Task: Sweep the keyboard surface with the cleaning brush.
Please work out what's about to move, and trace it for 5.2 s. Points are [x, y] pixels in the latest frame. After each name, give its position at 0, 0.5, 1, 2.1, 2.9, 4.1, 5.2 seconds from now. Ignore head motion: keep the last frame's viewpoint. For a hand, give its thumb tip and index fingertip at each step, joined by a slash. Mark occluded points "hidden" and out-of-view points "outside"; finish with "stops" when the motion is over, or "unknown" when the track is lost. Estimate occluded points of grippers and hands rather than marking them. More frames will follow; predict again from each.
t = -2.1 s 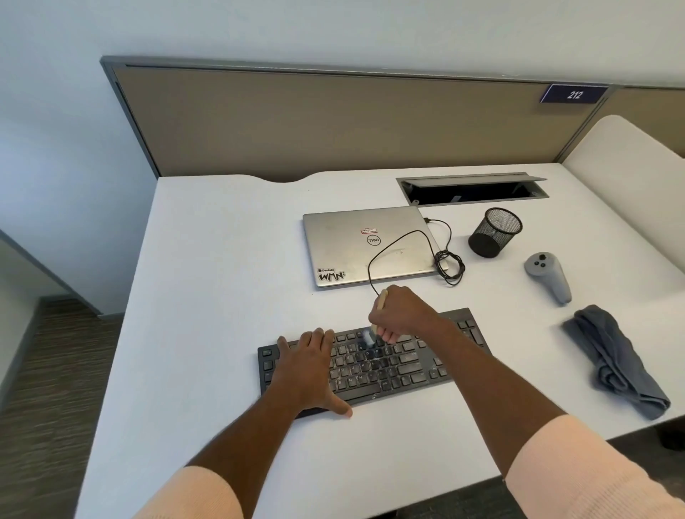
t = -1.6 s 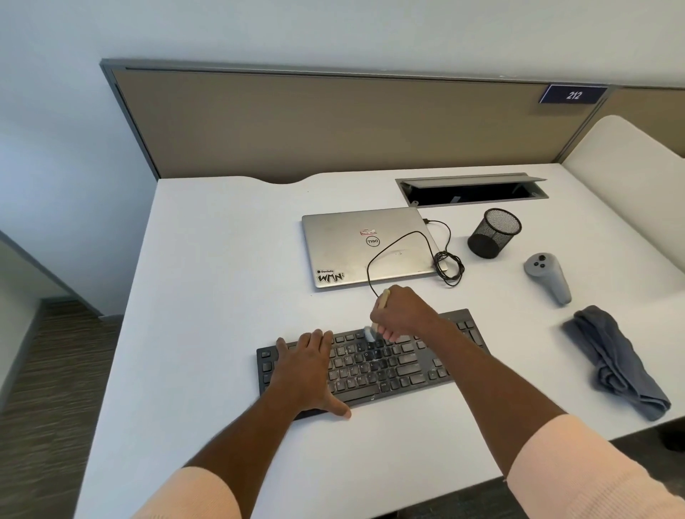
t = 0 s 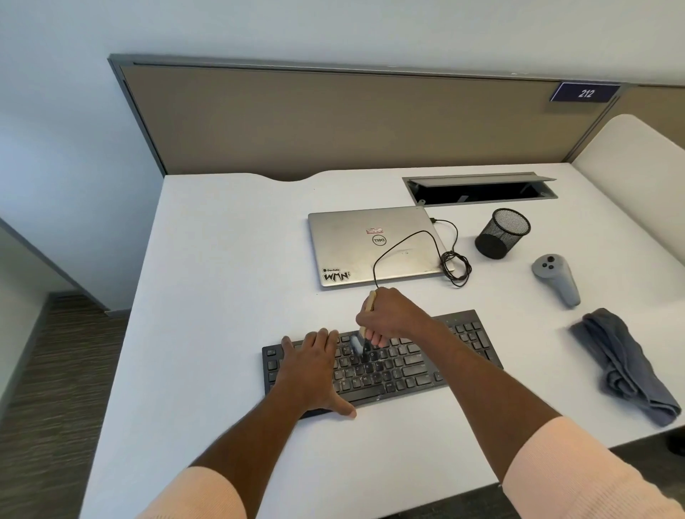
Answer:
small wooden-handled cleaning brush: [364, 323] [361, 316] [351, 314] [339, 325] [333, 315] [321, 319] [307, 323]
left hand: [357, 409]/[334, 328] [344, 415]/[330, 327] [333, 415]/[309, 330] [332, 414]/[310, 331] [317, 418]/[297, 331] [311, 418]/[284, 333] [309, 417]/[276, 331]
right hand: [366, 318]/[366, 333] [363, 311]/[361, 326] [354, 310]/[353, 323] [342, 322]/[341, 338] [335, 313]/[332, 327] [324, 315]/[323, 329] [309, 318]/[308, 335]

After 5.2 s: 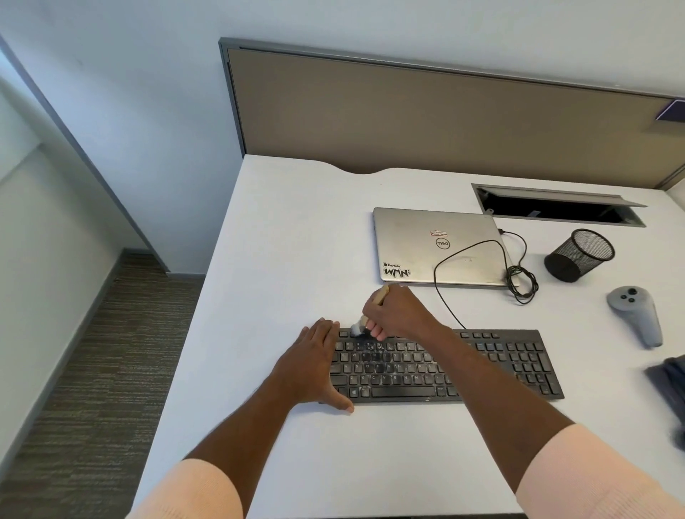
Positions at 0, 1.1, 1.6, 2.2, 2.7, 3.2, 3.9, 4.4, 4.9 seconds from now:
small wooden-handled cleaning brush: [369, 311] [349, 321] [371, 319] [393, 318] [448, 321] [476, 328] [476, 339] [495, 331] [501, 336]
left hand: [359, 402]/[336, 314] [350, 407]/[324, 305] [351, 406]/[329, 308] [376, 405]/[364, 318] [405, 405]/[398, 322] [419, 406]/[416, 323] [428, 403]/[426, 322] stops
right hand: [372, 307]/[369, 323] [351, 319]/[345, 328] [370, 322]/[369, 329] [399, 320]/[394, 328] [453, 323]/[447, 327] [480, 333]/[472, 339] [482, 343]/[470, 345] [496, 339]/[487, 340] [501, 340]/[494, 345]

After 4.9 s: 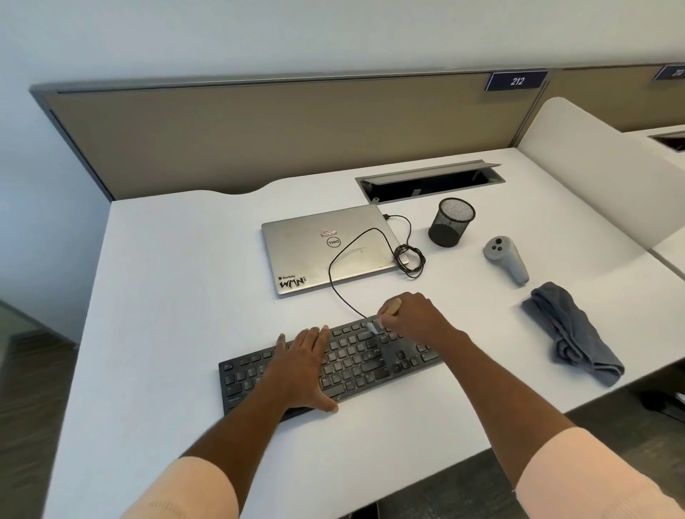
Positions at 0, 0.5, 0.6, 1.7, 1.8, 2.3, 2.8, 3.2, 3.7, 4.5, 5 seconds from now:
small wooden-handled cleaning brush: [384, 318] [384, 322] [379, 318] [364, 321] [364, 324] [357, 313] [358, 325] [362, 314] [352, 321] [346, 329] [344, 324]
left hand: [339, 404]/[326, 323] [328, 409]/[305, 328] [323, 411]/[297, 330] [322, 410]/[293, 333] stops
right hand: [384, 321]/[381, 328] [388, 321]/[383, 330] [380, 317]/[373, 325] [363, 331]/[359, 333] [364, 334]/[360, 337] [356, 319]/[354, 322] [357, 331]/[357, 335] [362, 320]/[361, 324] [351, 326]/[349, 329] [343, 335]/[344, 338] [342, 329]/[345, 334]

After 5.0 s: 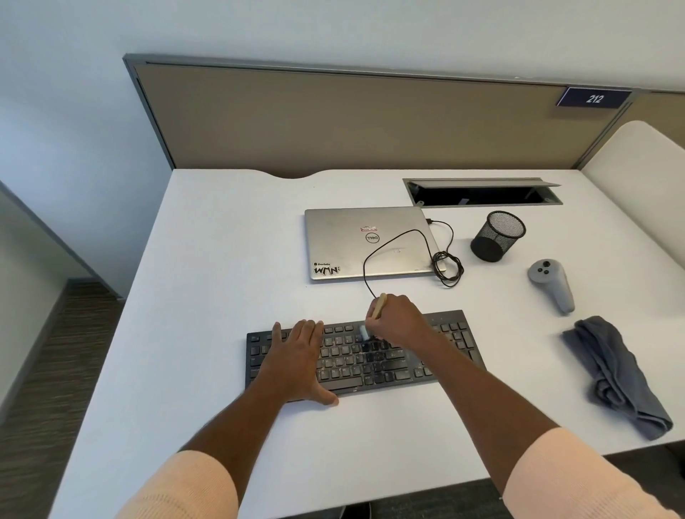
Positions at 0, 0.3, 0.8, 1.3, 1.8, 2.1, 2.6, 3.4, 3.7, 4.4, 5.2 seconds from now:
small wooden-handled cleaning brush: [372, 318] [365, 318] [363, 319] [355, 319] [354, 324] [345, 328] [337, 318] [335, 324] [330, 329] [323, 325] [311, 317]
left hand: [339, 397]/[319, 318] [339, 397]/[318, 318] [338, 396]/[319, 318] [339, 396]/[318, 318] [338, 397]/[319, 318] [320, 398]/[309, 319] [318, 399]/[304, 319] [318, 399]/[304, 320] [317, 399]/[304, 320] [304, 400]/[290, 321] [286, 403]/[279, 318]
right hand: [370, 322]/[371, 327] [361, 322]/[360, 327] [360, 323]/[360, 327] [350, 321]/[351, 325] [348, 326]/[349, 331] [340, 337]/[339, 340] [335, 324]/[332, 330] [332, 330]/[333, 336] [325, 334]/[329, 338] [318, 333]/[319, 336] [307, 322]/[306, 327]

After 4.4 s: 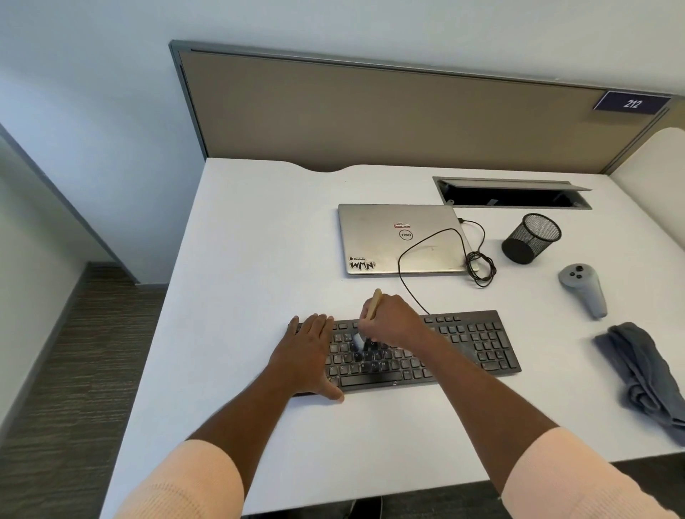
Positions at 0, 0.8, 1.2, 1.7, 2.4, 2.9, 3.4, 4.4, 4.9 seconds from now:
small wooden-handled cleaning brush: [367, 319] [355, 311] [355, 316] [354, 317] [342, 313] [342, 324] [348, 307] [344, 312] [337, 323]
left hand: [346, 391]/[329, 313] [329, 393]/[321, 311] [330, 392]/[320, 311] [331, 393]/[320, 310] [330, 392]/[319, 310] [322, 397]/[312, 312] [320, 397]/[311, 315] [313, 402]/[310, 315] [315, 400]/[299, 315]
right hand: [362, 327]/[363, 330] [351, 316]/[350, 321] [350, 322]/[351, 325] [352, 325]/[352, 329] [338, 320]/[338, 325] [339, 331]/[339, 336] [341, 309]/[341, 314] [342, 323]/[337, 320] [337, 331]/[333, 335]

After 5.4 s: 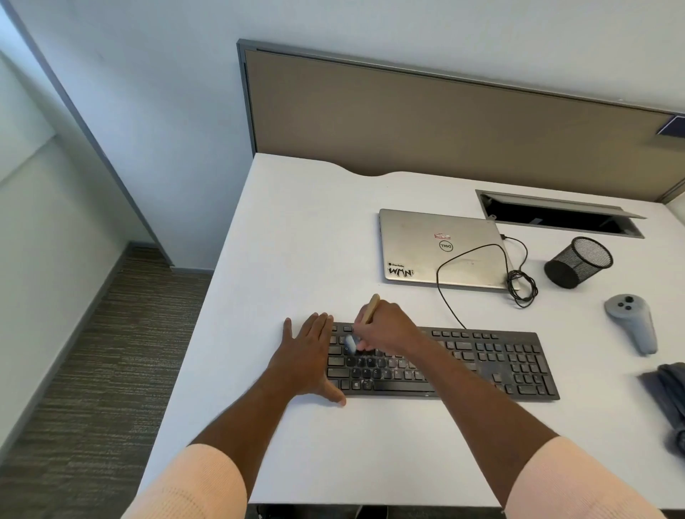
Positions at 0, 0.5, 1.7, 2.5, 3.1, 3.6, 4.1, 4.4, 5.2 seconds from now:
small wooden-handled cleaning brush: [362, 324] [350, 318] [424, 331] [494, 338] [509, 329] [493, 331] [488, 336] [485, 333] [479, 337]
left hand: [347, 399]/[328, 314] [347, 397]/[323, 314] [384, 398]/[375, 318] [419, 402]/[410, 322] stops
right hand: [362, 327]/[358, 335] [348, 324]/[341, 327] [427, 333]/[427, 343] [499, 343]/[497, 338] [508, 332]/[497, 333] [493, 337]/[485, 340] [481, 345]/[475, 345] [483, 340]/[474, 344] [478, 347]/[471, 349]

